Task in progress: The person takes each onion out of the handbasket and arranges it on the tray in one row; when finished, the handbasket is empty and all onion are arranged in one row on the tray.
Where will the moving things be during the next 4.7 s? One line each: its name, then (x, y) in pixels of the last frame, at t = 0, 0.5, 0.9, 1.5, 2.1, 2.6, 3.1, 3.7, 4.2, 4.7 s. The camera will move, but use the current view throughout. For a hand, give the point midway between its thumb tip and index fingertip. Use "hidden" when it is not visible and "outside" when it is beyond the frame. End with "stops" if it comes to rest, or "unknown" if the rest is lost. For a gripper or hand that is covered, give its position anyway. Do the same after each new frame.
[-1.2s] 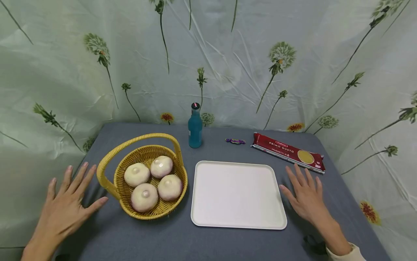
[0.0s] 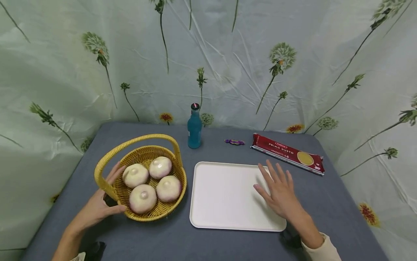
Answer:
right hand: (255, 177) (241, 174) (230, 174) (203, 177) (175, 185) (161, 186) (158, 190) stops

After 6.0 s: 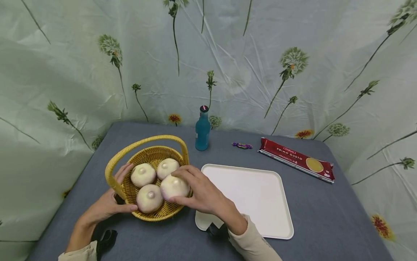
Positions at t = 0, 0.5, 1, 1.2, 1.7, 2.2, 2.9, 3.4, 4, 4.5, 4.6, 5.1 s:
peeled white-purple onion: (175, 187) (181, 182) (189, 177) (190, 176) (194, 174) (201, 170) (209, 168) (211, 171) stops
right hand: (168, 190) (172, 185) (180, 179) (182, 178) (186, 175) (192, 172) (201, 168) (204, 170) stops

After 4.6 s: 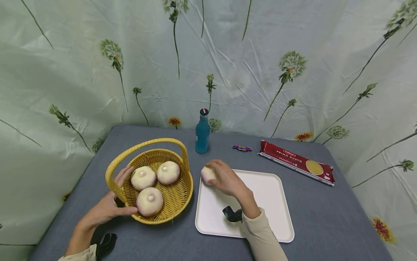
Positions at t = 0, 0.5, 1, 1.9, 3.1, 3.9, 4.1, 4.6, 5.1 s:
right hand: (205, 175) (204, 175) (203, 174) (198, 174) (171, 192) (157, 199) (154, 202) (145, 200) (142, 200)

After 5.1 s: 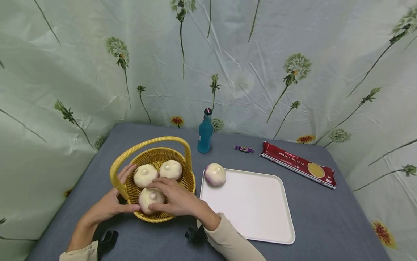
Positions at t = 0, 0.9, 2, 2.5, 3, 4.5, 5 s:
peeled white-purple onion: (152, 200) (151, 200) (155, 199) (159, 192) (163, 191) (191, 186) (202, 179)
right hand: (145, 198) (143, 200) (146, 200) (151, 192) (156, 191) (184, 187) (195, 179)

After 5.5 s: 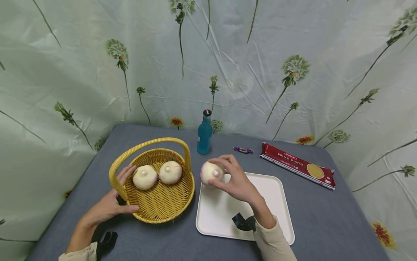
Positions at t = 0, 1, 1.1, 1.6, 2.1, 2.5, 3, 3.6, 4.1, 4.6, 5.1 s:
peeled white-purple onion: (212, 173) (229, 170) (229, 171) (233, 172) (235, 174) (236, 177) stops
right hand: (206, 173) (224, 168) (225, 168) (228, 170) (231, 172) (232, 174) (232, 175) (232, 174) (231, 171) (215, 176) (193, 186)

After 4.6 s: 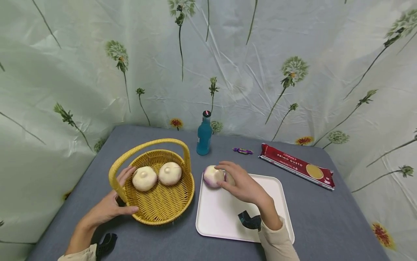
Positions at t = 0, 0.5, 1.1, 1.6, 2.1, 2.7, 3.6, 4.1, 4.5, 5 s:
peeled white-purple onion: (170, 173) (170, 173) (170, 173) (170, 173) (169, 175) (167, 180) (165, 185) (164, 185) (166, 186) (168, 187)
right hand: (215, 177) (193, 187) (172, 187) (161, 181) (158, 177) (157, 181) (156, 188) (155, 187) (157, 187) (158, 189)

